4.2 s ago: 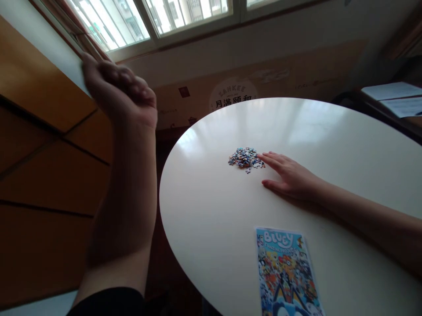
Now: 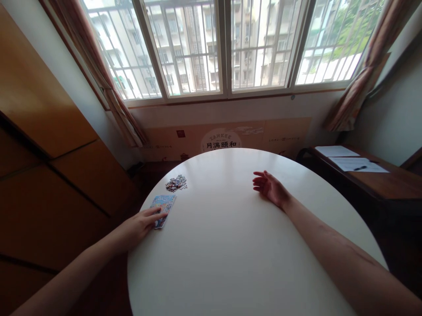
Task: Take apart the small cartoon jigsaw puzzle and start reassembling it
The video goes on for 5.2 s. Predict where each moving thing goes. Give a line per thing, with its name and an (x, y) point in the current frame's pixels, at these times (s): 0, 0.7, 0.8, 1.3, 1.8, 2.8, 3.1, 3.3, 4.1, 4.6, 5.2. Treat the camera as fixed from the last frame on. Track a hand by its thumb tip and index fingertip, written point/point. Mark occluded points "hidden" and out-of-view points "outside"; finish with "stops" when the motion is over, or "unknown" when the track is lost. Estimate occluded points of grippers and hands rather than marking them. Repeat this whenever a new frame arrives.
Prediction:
left hand: (155, 223)/(165, 215) (173, 193)/(177, 192) (182, 193)/(188, 192) (218, 214)/(226, 208) (220, 216)/(227, 205) (223, 218)/(227, 207) (223, 217)/(227, 206) (222, 218)/(226, 206) (227, 213)/(227, 207) (229, 201)/(228, 194) (226, 200)/(226, 193)
right hand: (263, 171)/(255, 174) (261, 172)/(255, 174) (261, 172)/(255, 174) (260, 173)/(255, 176) (258, 175)/(254, 179) (256, 188)/(254, 177) (256, 189)/(253, 179) (256, 188)/(253, 181) (254, 189)/(254, 181) (253, 190)/(255, 183) (252, 194)/(254, 185)

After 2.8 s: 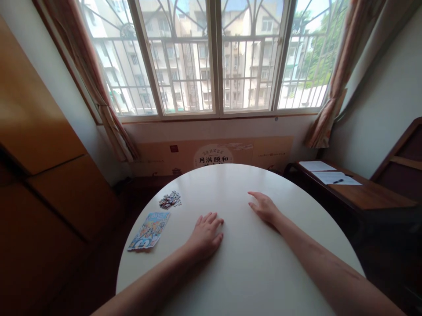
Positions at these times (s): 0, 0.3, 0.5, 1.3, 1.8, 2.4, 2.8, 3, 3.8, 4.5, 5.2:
left hand: (220, 235)/(223, 224) (220, 235)/(223, 223) (219, 236)/(223, 223) (224, 230)/(224, 224) (225, 218)/(224, 211) (223, 216)/(222, 210) stops

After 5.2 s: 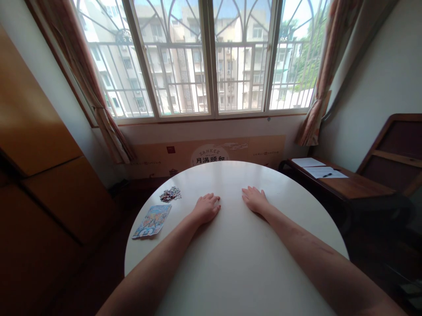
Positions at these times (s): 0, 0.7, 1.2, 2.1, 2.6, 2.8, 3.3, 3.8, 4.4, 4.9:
blue Bluey puzzle packet: (153, 221) (153, 221) (155, 221) (185, 227) (226, 252) (235, 281) (245, 303) (244, 298) stops
left hand: (219, 206)/(219, 199) (199, 196)/(197, 199) (162, 208)/(154, 208) (182, 219)/(177, 216) (225, 236)/(222, 234) (236, 257)/(229, 252) (243, 275)/(227, 263) (228, 219)/(216, 223) (170, 187)/(167, 188) (182, 190)/(181, 189)

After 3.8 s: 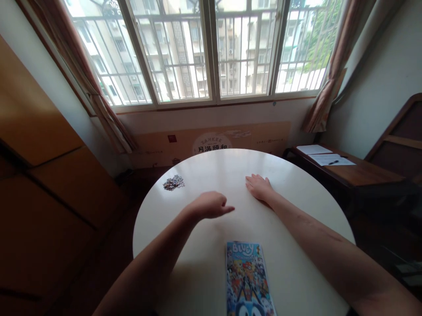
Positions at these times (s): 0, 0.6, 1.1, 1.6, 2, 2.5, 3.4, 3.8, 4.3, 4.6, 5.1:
pile of small jigsaw pieces: (174, 183) (174, 183) (177, 182) (195, 184) (223, 191) (241, 210) (234, 213) (236, 214) (237, 212) (237, 212) (237, 216)
left hand: (231, 207)/(219, 210) (172, 176)/(168, 176) (184, 179)/(183, 178) (203, 185)/(201, 182) (231, 192)/(229, 187) (245, 198)/(247, 197) (227, 252)/(216, 250) (228, 248)/(215, 252) (230, 243)/(214, 246) (219, 197)/(212, 204) (205, 185)/(204, 185)

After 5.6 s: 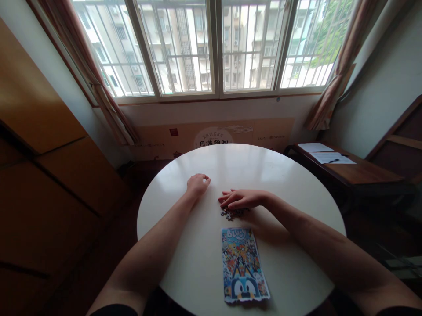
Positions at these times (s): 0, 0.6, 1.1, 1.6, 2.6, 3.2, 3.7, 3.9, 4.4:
left hand: (209, 179)/(208, 181) (210, 209)/(212, 205) (220, 216)/(219, 209) (221, 202)/(224, 202) (220, 199)/(223, 200) (224, 200)/(226, 198) (228, 196)/(230, 195) (231, 198)/(232, 197) (231, 199)/(232, 198)
right hand: (229, 211)/(221, 209) (251, 203)/(240, 194) (252, 213)/(241, 198) (251, 206)/(247, 202) (241, 187)/(247, 190) (240, 187)/(246, 189) (240, 188)/(244, 190) stops

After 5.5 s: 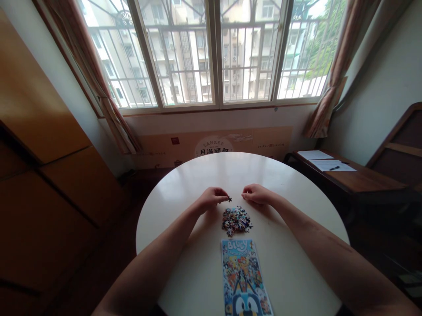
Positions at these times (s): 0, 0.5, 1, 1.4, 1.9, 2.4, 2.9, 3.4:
single jigsaw piece: hidden hidden hidden (233, 202) (236, 194) stops
left hand: (228, 199)/(228, 199) (228, 203)/(231, 200) (222, 205)/(227, 206) (223, 208)/(229, 208) (224, 210)/(231, 210) (223, 208)/(227, 208) (223, 208)/(227, 208) (225, 204)/(227, 204)
right hand: (241, 197)/(243, 198) (241, 197)/(243, 197) (241, 200)/(236, 202) (243, 201)/(235, 202) (243, 196)/(236, 195) stops

